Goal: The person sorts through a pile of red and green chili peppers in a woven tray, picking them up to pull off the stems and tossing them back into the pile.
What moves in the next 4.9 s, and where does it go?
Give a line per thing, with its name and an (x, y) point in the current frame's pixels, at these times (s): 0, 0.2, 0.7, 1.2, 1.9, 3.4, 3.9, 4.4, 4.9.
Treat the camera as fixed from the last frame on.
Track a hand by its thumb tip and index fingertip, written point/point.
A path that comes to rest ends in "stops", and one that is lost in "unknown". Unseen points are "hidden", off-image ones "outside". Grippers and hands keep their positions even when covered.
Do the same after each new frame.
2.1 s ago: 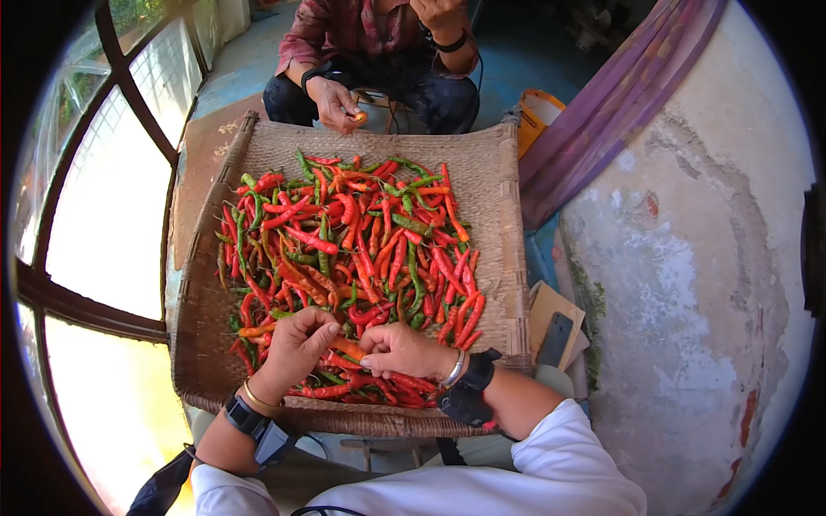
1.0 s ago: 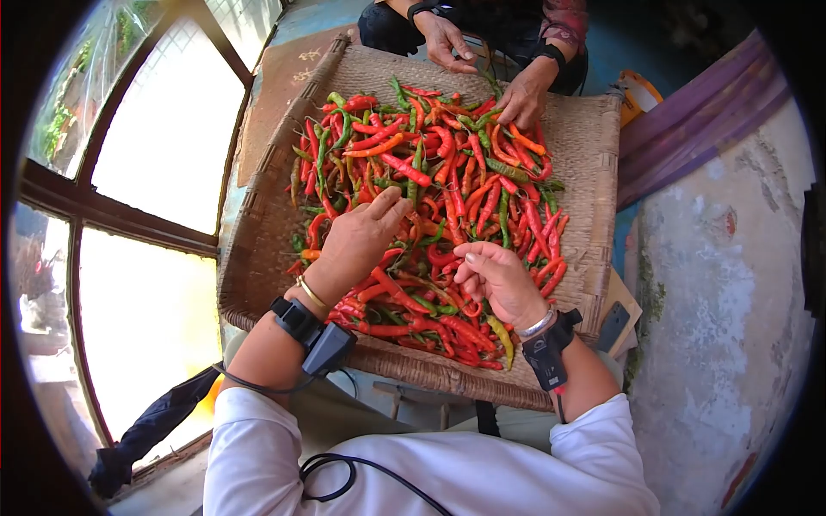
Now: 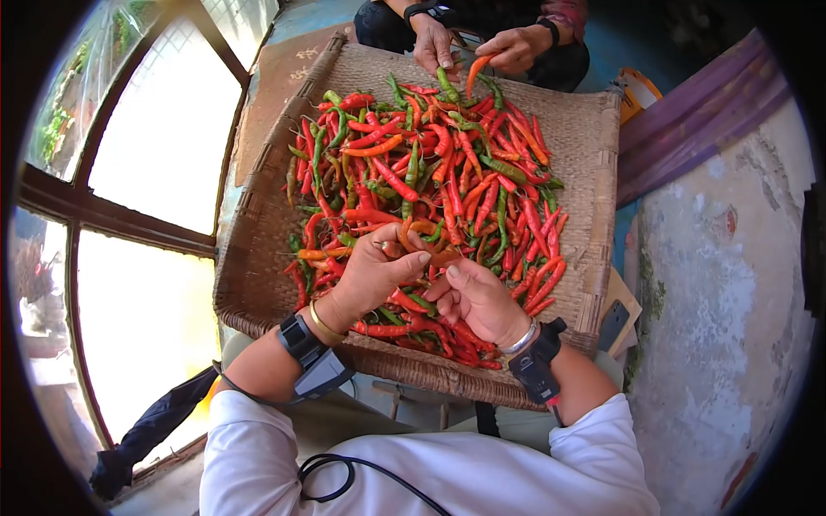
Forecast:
short orange chili pepper: (423, 227) (423, 227) (423, 227) (423, 227) (423, 227) (423, 227) (440, 254) (452, 264) hidden
smooth red chili pepper: (372, 215) (372, 215) (372, 215) (372, 215) (372, 215) (372, 215) (372, 215) (372, 215) (388, 224)
left hand: (426, 257)/(422, 246) (440, 288)/(438, 281) (411, 240)/(417, 229) (447, 296)/(441, 300) (381, 236)/(387, 221) (406, 250)/(402, 236) (430, 273)/(428, 264) (437, 289)/(441, 269) (371, 228)/(368, 219)
right hand: (451, 269)/(431, 272) (464, 259)/(453, 267) (498, 229)/(482, 218) (439, 280)/(434, 267) (501, 227)/(484, 224) (496, 230)/(479, 227) (451, 278)/(447, 242) (460, 259)/(461, 260) (509, 221)/(490, 216)

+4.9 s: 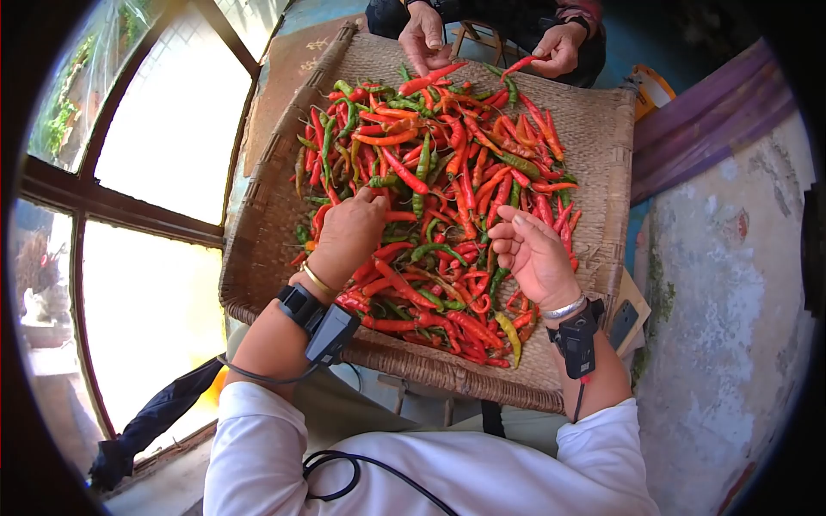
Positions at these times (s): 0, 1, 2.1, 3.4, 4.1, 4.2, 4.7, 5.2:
smooth red chili pepper: (398, 217) (444, 296) hidden hidden hidden hidden hidden hidden
long green chili pepper: hidden hidden hidden (459, 269) (444, 280) (451, 285) (489, 285) (515, 130)
left hand: (381, 221)/(377, 211) (449, 296)/(456, 266) (377, 250)/(387, 233) (443, 284)/(443, 267) (434, 266)/(436, 272) (440, 281)/(440, 281) (402, 223)/(404, 230) (416, 241)/(416, 250)
right hand: (522, 217)/(503, 211) (450, 301)/(450, 304) (478, 251)/(462, 248) (454, 270)/(446, 261) (452, 287)/(449, 259) (447, 296)/(444, 273) (472, 252)/(471, 266) (575, 189)/(560, 177)

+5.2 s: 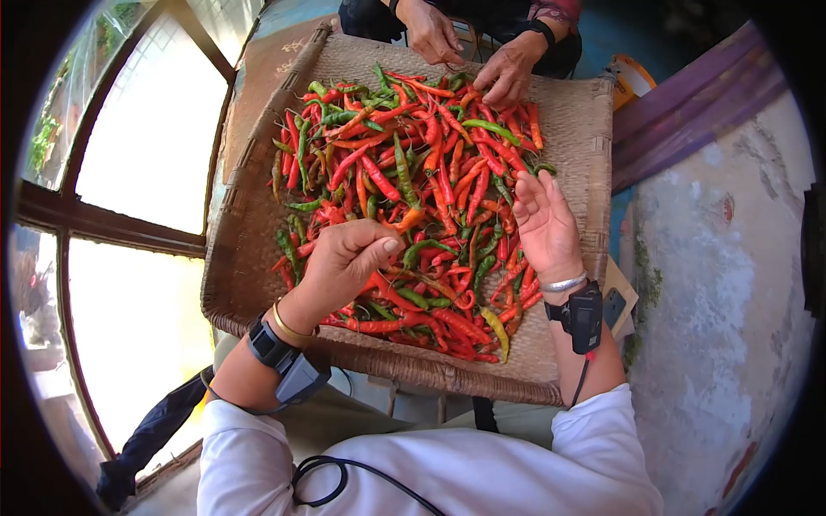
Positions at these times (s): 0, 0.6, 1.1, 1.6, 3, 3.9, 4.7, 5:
thick orange-red chili pepper: hidden (420, 283) (439, 277) (518, 157) hidden hidden hidden hidden
left hand: (395, 241)/(395, 250) (435, 297)/(437, 260) (426, 309)/(426, 277) (416, 275)/(415, 264) outside (326, 217)/(328, 207) (345, 247)/(354, 237) (343, 254)/(348, 248)
right hand: (555, 180)/(540, 168) (434, 279)/(428, 266) (450, 262)/(435, 262) (552, 187)/(536, 175) (474, 229)/(462, 225) (472, 235)/(455, 233) (434, 492)/(432, 472) (458, 488)/(452, 479)

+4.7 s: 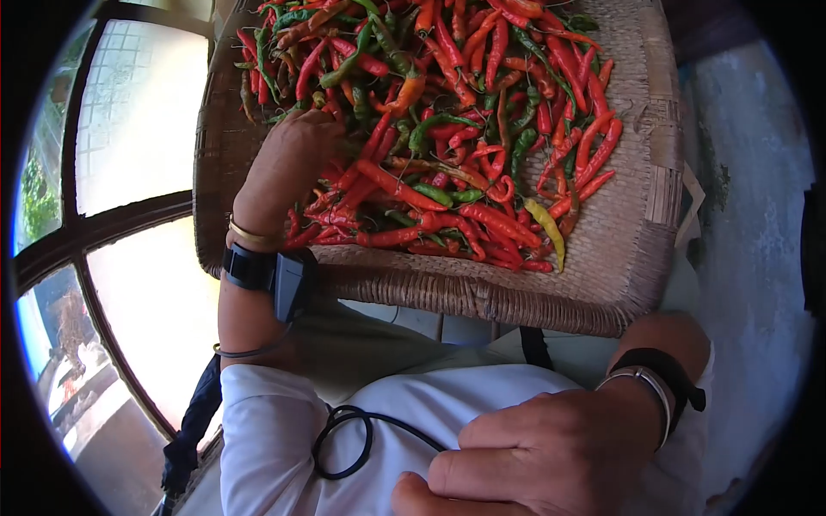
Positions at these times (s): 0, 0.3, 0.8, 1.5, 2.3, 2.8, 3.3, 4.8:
yellow-green chili pepper: hidden (350, 147) (357, 159) (467, 103) (557, 25) stops
wrinkled red chili pepper: hidden hidden hidden hidden (428, 166) (451, 137) hidden hidden
left hand: (332, 150)/(341, 135) (327, 159)/(334, 150) (307, 171)/(299, 149) (366, 104)/(376, 86) (411, 178)/(415, 153) (328, 82)/(310, 45) (361, 108)/(359, 89) (340, 74)/(326, 34)
right hand: outside/(399, 506) outside (429, 175)/(410, 135) (468, 105)/(449, 128) (438, 178)/(430, 156) (468, 117)/(446, 127) (542, 37)/(503, 27) (560, 40)/(529, 35)

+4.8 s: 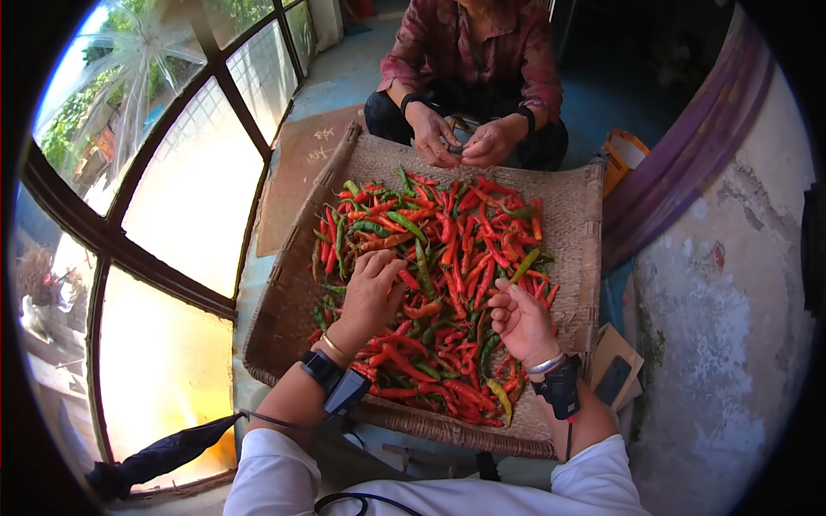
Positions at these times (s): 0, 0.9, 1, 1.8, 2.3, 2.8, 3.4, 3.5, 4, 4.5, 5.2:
left hand: (403, 286)/(403, 262) (399, 276)/(423, 238) (398, 271)/(421, 236) (394, 288)/(405, 272) (389, 344)/(394, 324) (425, 340)/(419, 334) (447, 343)/(450, 322) (446, 347)/(450, 333) (425, 327)/(424, 310) (424, 333)/(429, 319) (439, 359)/(447, 349)
right hand: (518, 286)/(504, 282) (484, 309)/(473, 307) (483, 310)/(470, 309) (480, 313)/(469, 312) (473, 320)/(461, 320) (446, 342)/(440, 327) (471, 323)/(457, 324) (479, 317)/(464, 320) (537, 271)/(525, 262) (471, 321)/(458, 317) (440, 362)/(434, 347)

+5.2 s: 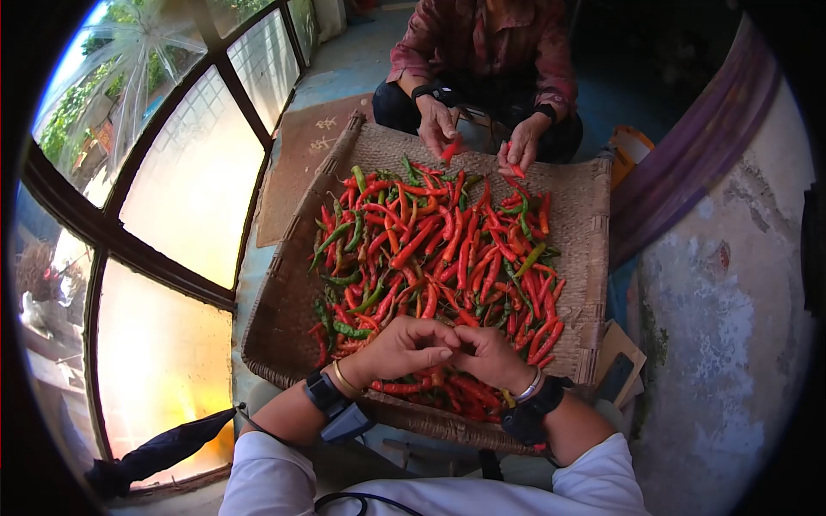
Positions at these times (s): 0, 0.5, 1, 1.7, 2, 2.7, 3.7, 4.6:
plump red chili pepper: hidden hidden hidden (453, 321) (455, 340) (474, 326) hidden hidden
long yellow-orange chili pepper: hidden hidden hidden hidden hidden hidden (441, 348) (487, 302)
left hand: (446, 356)/(454, 345) (437, 321)/(438, 309) (421, 332)/(420, 314) (445, 332)/(448, 312) (449, 332)/(456, 317) (455, 352)/(453, 350) (436, 313)/(443, 312) (435, 341)/(435, 325)
right hand: (446, 359)/(440, 342) (476, 316)/(470, 331) (502, 293)/(486, 291) (459, 340)/(451, 308) (448, 353)/(449, 332) (481, 310)/(478, 320) (444, 357)/(439, 333) (525, 280)/(515, 277)

